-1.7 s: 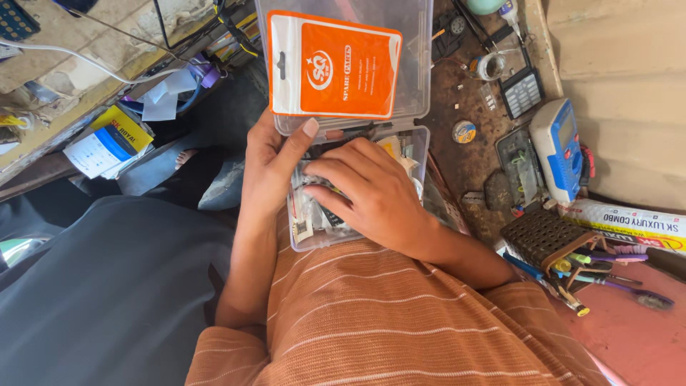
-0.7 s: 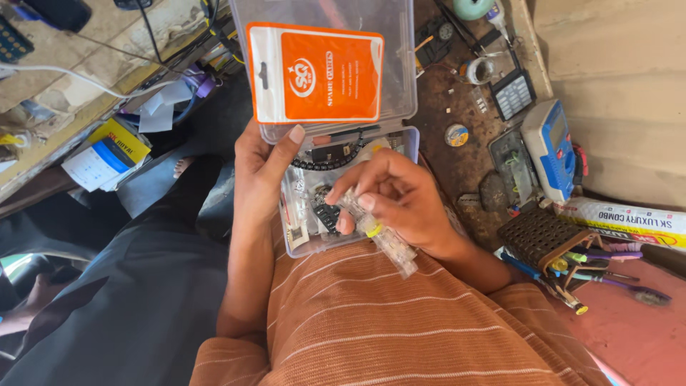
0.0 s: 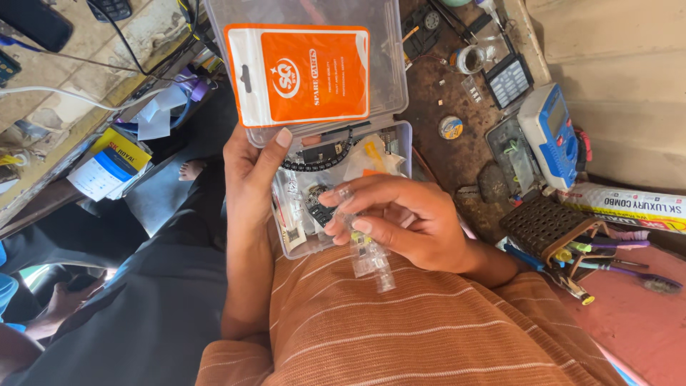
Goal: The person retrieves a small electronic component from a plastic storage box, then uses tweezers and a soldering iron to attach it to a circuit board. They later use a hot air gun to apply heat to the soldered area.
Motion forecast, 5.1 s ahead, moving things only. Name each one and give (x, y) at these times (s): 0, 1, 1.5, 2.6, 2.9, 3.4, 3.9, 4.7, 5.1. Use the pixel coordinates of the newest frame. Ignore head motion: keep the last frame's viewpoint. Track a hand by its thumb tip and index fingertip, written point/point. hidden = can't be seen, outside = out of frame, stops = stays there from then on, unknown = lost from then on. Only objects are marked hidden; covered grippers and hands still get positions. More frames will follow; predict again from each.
clear plastic storage box: (327, 134) (326, 135) (326, 136) (326, 133) (320, 140) (271, 193) (45, 184) outside outside
clear plastic component strip bundle: (364, 244) (364, 253) (367, 256) (371, 258) (381, 235) (367, 207) (364, 192) (371, 191) (371, 172)
left hand: (286, 133)/(286, 107) (283, 134)/(281, 107) (283, 135)/(279, 106) (280, 130)/(277, 103) (281, 159)/(277, 130) (235, 239)/(224, 202) (105, 226)/(64, 239) (10, 113)/outside (33, 115)/outside
right hand: (365, 224)/(349, 206) (368, 240)/(355, 196) (372, 245)/(361, 208) (376, 246)/(362, 199) (384, 217)/(384, 176) (369, 186)/(370, 141) (367, 171)/(367, 125) (375, 169)/(375, 127) (380, 154)/(390, 116)

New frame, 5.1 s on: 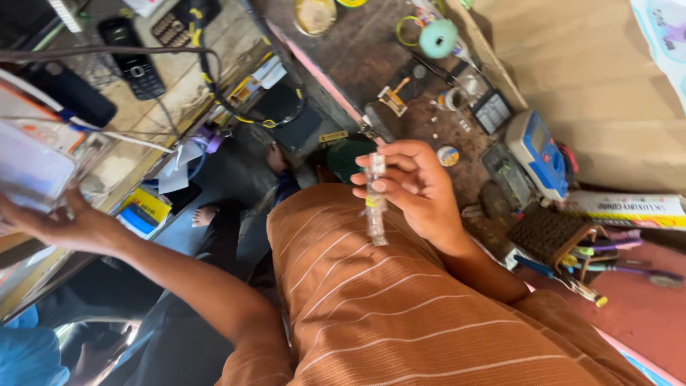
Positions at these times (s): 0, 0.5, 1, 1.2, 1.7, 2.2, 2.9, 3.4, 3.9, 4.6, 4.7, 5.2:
clear plastic component strip bundle: (375, 200) (379, 196) (386, 187) (385, 183) (373, 179) (358, 183) (380, 192) (383, 184) (363, 176) (290, 182) stops
tiny metal electronic component: hidden hidden hidden hidden hidden hidden hidden hidden (400, 191) (418, 191) (419, 192) (423, 198)
left hand: (68, 191)/outside (246, 176)/(250, 178) (380, 194)/(371, 179) (384, 199)/(370, 180) (375, 193)/(368, 185) (381, 195)/(391, 188) (382, 208)/(371, 198) (379, 203)/(372, 197) (405, 188)/(413, 175) (263, 177)/(257, 165) (265, 177)/(258, 166) (271, 174)/(264, 163)
right hand: (381, 184)/(385, 150) (385, 170)/(385, 143) (397, 175)/(393, 164) (388, 187)/(382, 179) (392, 190)/(386, 178) (390, 199)/(386, 190) (394, 199)/(392, 190) (397, 188)/(393, 180) (400, 168)/(381, 164) (413, 198)/(404, 172) (413, 192)/(395, 167) (424, 196)/(397, 169)

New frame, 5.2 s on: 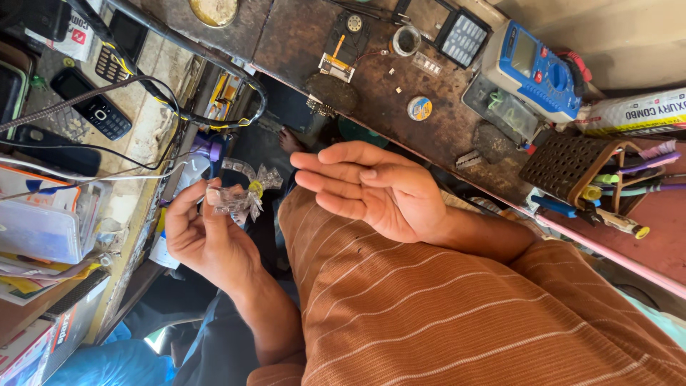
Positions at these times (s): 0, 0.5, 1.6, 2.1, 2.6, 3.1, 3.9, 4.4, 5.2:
clear plastic storage box: (41, 223) (41, 223) (41, 223) (39, 261) (81, 285) (34, 311) (74, 203) stops
clear plastic component strip bundle: (240, 194) (238, 193) (255, 218) (145, 259) hidden hidden hidden hidden hidden
tiny metal electronic component: (358, 179) (362, 185) hidden hidden hidden hidden hidden (387, 206) (364, 170)
left hand: (212, 193)/(202, 184) (207, 194)/(197, 187) (212, 201)/(230, 177) (104, 256)/(66, 276) (54, 234)/(13, 251) (40, 366)/outside (149, 246)/(133, 254) (383, 205)/(380, 195) (363, 171)/(362, 161)
right hand: (365, 174)/(323, 155) (373, 177)/(327, 158) (371, 110)/(373, 105) (365, 110)/(369, 104) (377, 113)/(376, 108) (389, 114)/(385, 110) (371, 131)/(366, 122) (396, 212)/(400, 203) (393, 173)/(392, 157)

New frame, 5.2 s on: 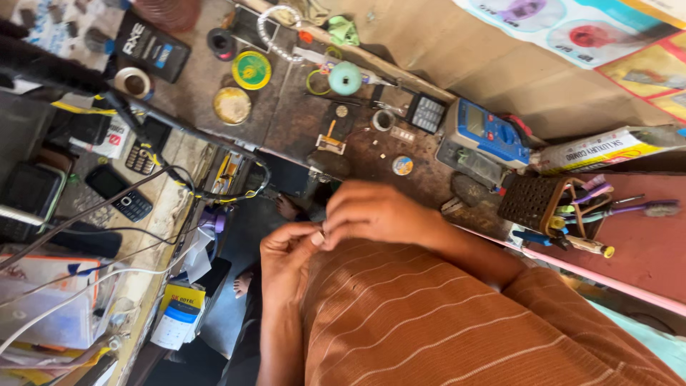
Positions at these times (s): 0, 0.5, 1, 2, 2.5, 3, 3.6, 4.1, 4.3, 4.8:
tiny metal electronic component: (319, 235) (265, 220) (271, 222) (255, 222) (254, 225) (253, 226) (237, 223) (246, 247) stops
black tweezers: (348, 100) hidden hidden (325, 65) (312, 73) (310, 74) (329, 99) (358, 190) (360, 193) (353, 186)
left hand: (319, 236)/(317, 227) (259, 223)/(262, 217) (266, 228)/(260, 218) (252, 226)/(252, 218) (250, 229)/(249, 218) (250, 231)/(249, 220) (236, 231)/(231, 219) (243, 252)/(238, 244) (247, 255)/(236, 246) (247, 247)/(236, 243)
right hand: (335, 234)/(331, 221) (328, 102)/(327, 96) (304, 93)/(309, 80) (289, 74)/(292, 66) (270, 89)/(269, 78) (269, 89)/(268, 80) (299, 95)/(293, 101) (317, 205)/(313, 193) (319, 211)/(314, 199) (320, 197)/(314, 189)

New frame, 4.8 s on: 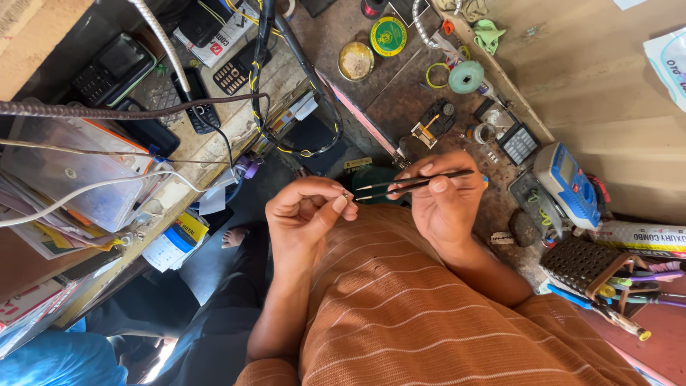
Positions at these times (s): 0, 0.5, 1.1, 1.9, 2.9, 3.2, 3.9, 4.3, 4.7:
tiny metal electronic component: (346, 196) (347, 205) (355, 221) stops
black tweezers: (416, 183) (415, 185) (422, 210) hidden (422, 214) (423, 216) (422, 216) stops
left hand: (341, 199)/(337, 190) (347, 212)/(340, 199) (350, 224)/(348, 213) (352, 225)/(346, 214) (349, 228)/(348, 219) (347, 228)/(344, 218) stops
right hand: (441, 179)/(430, 170) (442, 181)/(429, 172) (447, 219)/(437, 201) unknown

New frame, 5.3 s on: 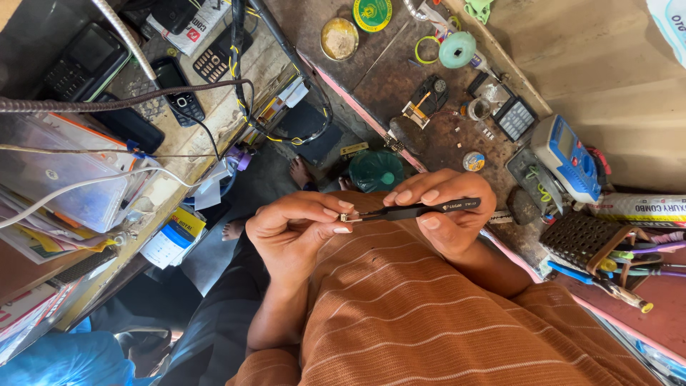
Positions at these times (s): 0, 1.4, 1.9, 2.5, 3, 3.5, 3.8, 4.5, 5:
tiny metal electronic component: (344, 217) (392, 188) (319, 201) (232, 216) (406, 92) stops
black tweezers: (418, 210) (429, 161) (223, 187) (180, 232) (357, 93) (367, 105) stops
green-handled soldering iron: hidden hidden hidden (114, 57) (504, 140) (475, 127) (468, 129) stops
left hand: (341, 223)/(329, 213) (384, 170)/(380, 146) (252, 197)/(232, 183) (207, 227)/(185, 222) (376, 96)/(357, 83) (401, 108)/(380, 94) stops
right hand: (434, 217)/(435, 195) (415, 172)/(454, 118) outside (140, 101)/(111, 36) (497, 140)/(495, 126) (449, 126)/(455, 110) stops

